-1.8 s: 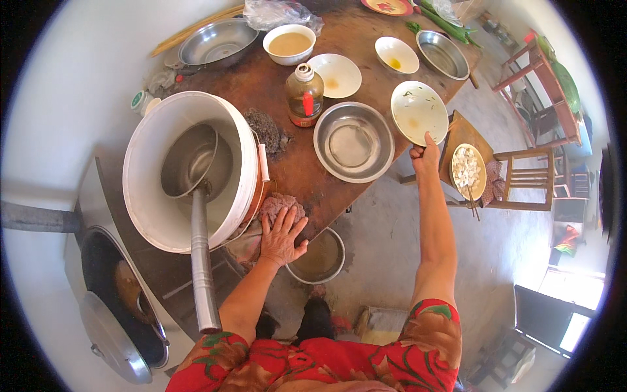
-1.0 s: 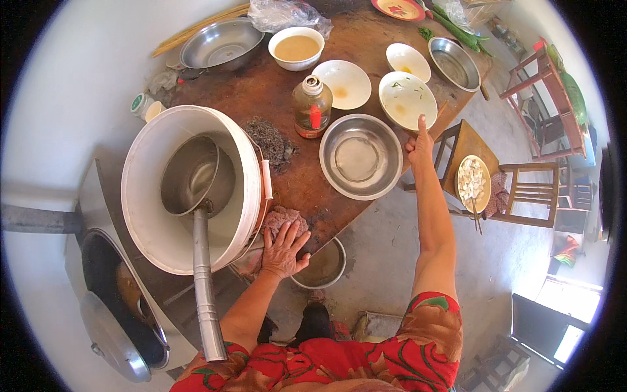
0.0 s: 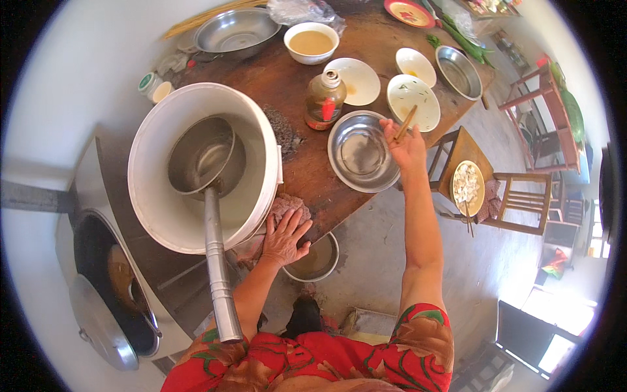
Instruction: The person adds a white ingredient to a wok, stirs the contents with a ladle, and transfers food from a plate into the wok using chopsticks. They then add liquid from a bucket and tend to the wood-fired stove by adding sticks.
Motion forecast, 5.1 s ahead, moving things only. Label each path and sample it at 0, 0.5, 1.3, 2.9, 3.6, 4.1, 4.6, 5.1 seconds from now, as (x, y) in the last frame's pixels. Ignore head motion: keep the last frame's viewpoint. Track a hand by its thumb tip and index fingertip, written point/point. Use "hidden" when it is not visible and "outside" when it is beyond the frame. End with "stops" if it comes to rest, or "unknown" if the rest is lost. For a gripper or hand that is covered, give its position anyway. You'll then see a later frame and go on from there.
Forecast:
long steel cooking ladle: (142, 306) (142, 306) (142, 306) (138, 311) (125, 335) (126, 328) (125, 325) (168, 306)
left hand: (307, 244)/(309, 222) (310, 244)/(311, 222) (318, 238)/(319, 215) (149, 317)/(140, 311) (150, 357)/(144, 346) (155, 344)/(155, 344) (153, 344)/(158, 343) (226, 352)/(224, 335)
right hand: (416, 125)/(391, 121) (438, 134)/(405, 127) (405, 217)/(385, 209) (264, 327)/(254, 323) (227, 337)/(221, 332) (206, 346)/(203, 341) (195, 351)/(193, 337) (230, 364)/(226, 343)

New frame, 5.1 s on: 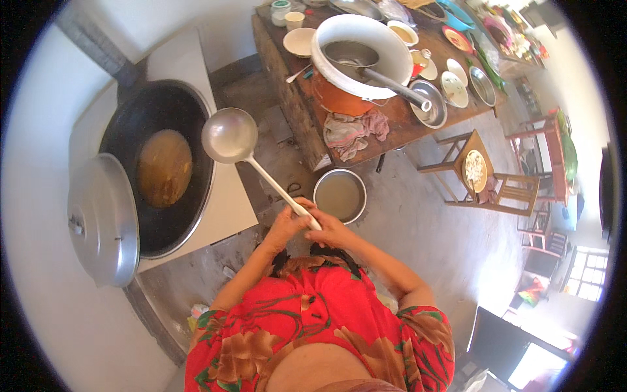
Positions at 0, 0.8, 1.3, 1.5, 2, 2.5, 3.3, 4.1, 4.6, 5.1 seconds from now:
long steel cooking ladle: (255, 165) (425, 137) (423, 122) (422, 115) stops
steel water dipper with long handle: (366, 72) (366, 72) (366, 72) (366, 72) (366, 72) (366, 72) (365, 70) (371, 69) (381, 55) (366, 71)
left hand: (309, 217)/(309, 202) (300, 243)/(299, 229) (284, 256)/(280, 243) (282, 256)/(278, 244) (282, 256)/(277, 245) (282, 253)/(278, 242) (277, 253)/(271, 244) (271, 251)/(266, 243) (269, 250)/(265, 242) (261, 258)/(257, 249)
right hand: (306, 237)/(302, 216) (415, 188)/(414, 183) (412, 141)/(414, 146) (412, 133)/(412, 140) (423, 129)/(408, 129) (436, 160)/(417, 157) (405, 67)/(387, 72) (400, 81)/(391, 73) (430, 85)/(410, 68) (382, 85)/(385, 83)

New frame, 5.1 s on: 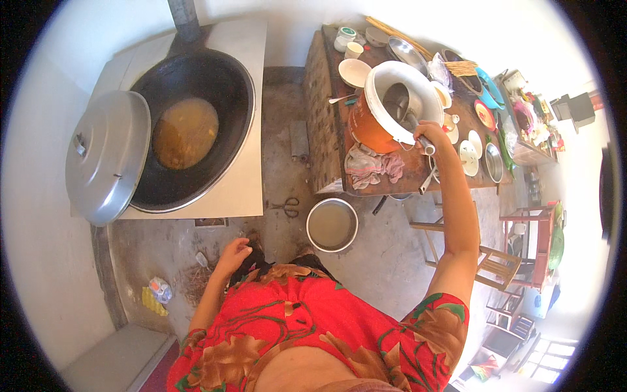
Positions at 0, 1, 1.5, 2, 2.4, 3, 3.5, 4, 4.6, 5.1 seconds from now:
steel water dipper with long handle: (407, 118) (425, 85) (276, 55) (243, 58) (373, 53) (423, 121) (414, 125) (419, 123) (399, 72) (248, 67)
right hand: (416, 133)/(418, 132) (473, 134)/(452, 107) (294, 104)/(292, 71) (264, 120)/(256, 81) (399, 128)/(391, 93) (438, 157)/(437, 135) (432, 138)/(423, 128) (448, 146)/(437, 135) (449, 127)/(432, 96) (270, 128)/(269, 92)

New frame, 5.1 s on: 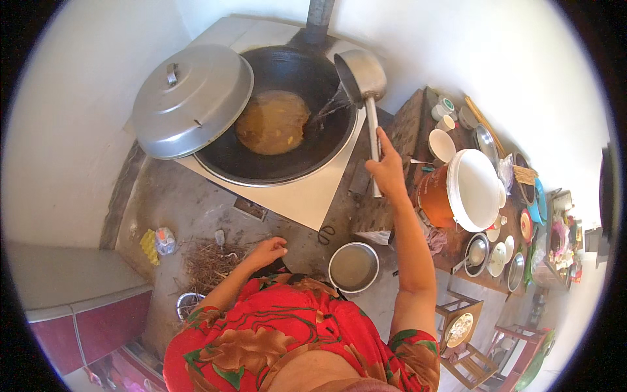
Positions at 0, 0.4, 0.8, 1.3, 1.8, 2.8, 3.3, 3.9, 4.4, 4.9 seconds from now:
steel water dipper with long handle: (369, 99) (411, 109) (491, 191) (484, 206) (468, 202) (466, 200) (466, 200) (466, 200) (466, 200) hidden
domed metal wok lid: (191, 100) (191, 100) (191, 100) (191, 100) (191, 100) (230, 104) (264, 115) (269, 126) stops
left hand: (286, 251)/(284, 243) (286, 250)/(286, 242) (284, 247)/(284, 239) (263, 235)/(260, 226) (172, 144)/(169, 139) (219, 71)/(212, 77) (259, 75)/(253, 78) (299, 184)/(301, 165) (311, 217)/(313, 197) (327, 224)/(325, 199)
right hand: (370, 162)/(381, 131) (421, 175)/(422, 142) (488, 238)/(487, 221) (495, 229)/(489, 226) (489, 227)/(480, 219) (370, 327)/(364, 325) (354, 341)/(349, 339) (332, 313)/(328, 313) (333, 318)/(329, 317) (366, 219)/(361, 222)

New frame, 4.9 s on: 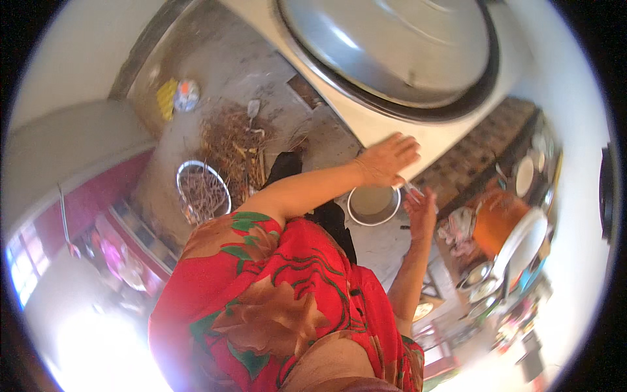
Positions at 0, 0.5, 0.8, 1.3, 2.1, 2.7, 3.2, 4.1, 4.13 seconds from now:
low red stool: hidden (251, 222) (251, 222) (266, 214) (272, 213) hidden hidden hidden hidden
left hand: (403, 182)/(417, 156) (386, 176)/(391, 159) (268, 203)/(265, 197) (266, 225)/(264, 217) (276, 224)/(273, 216) (271, 212)/(270, 206) (265, 203)/(266, 198) (322, 91)/(317, 82) (324, 90)/(320, 82)
right hand: (434, 195)/(424, 188) (456, 144)/(445, 143) (450, 138)/(443, 141) (461, 145)/(464, 146) (455, 167)/(459, 166) (447, 195)/(450, 185) (472, 148)/(471, 140) (336, 203)/(337, 197) (336, 204)/(337, 197)

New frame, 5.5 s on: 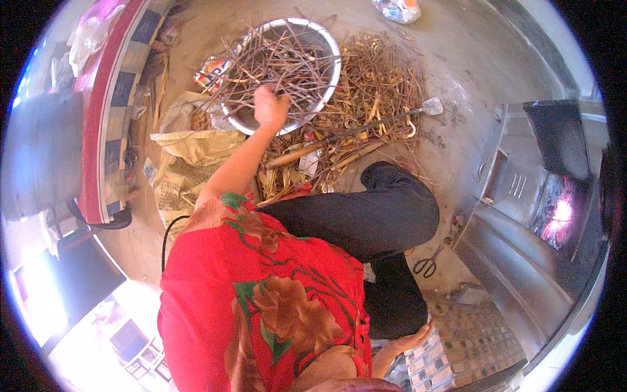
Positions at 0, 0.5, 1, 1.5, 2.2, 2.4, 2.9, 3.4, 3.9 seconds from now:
handful of dry sticks: (274, 86) (274, 86) (281, 81) (279, 80) (309, 133) (343, 154) (420, 176) (483, 110) (411, 172)
left hand: (289, 95)/(274, 87) (270, 88)/(271, 99) (284, 83)/(274, 94) (279, 85)/(279, 85) (334, 114)/(337, 109) (367, 136)/(365, 133) (426, 159)/(426, 120) (423, 132)/(449, 97) (315, 134)/(373, 120)
right hand: (428, 328)/(431, 321) (426, 332)/(427, 322) (424, 333)/(424, 322) (425, 329)/(426, 319) (428, 320)/(428, 314) (428, 316)/(428, 312) (429, 311)/(429, 307) (434, 300)/(445, 297) (523, 207)/(549, 180)

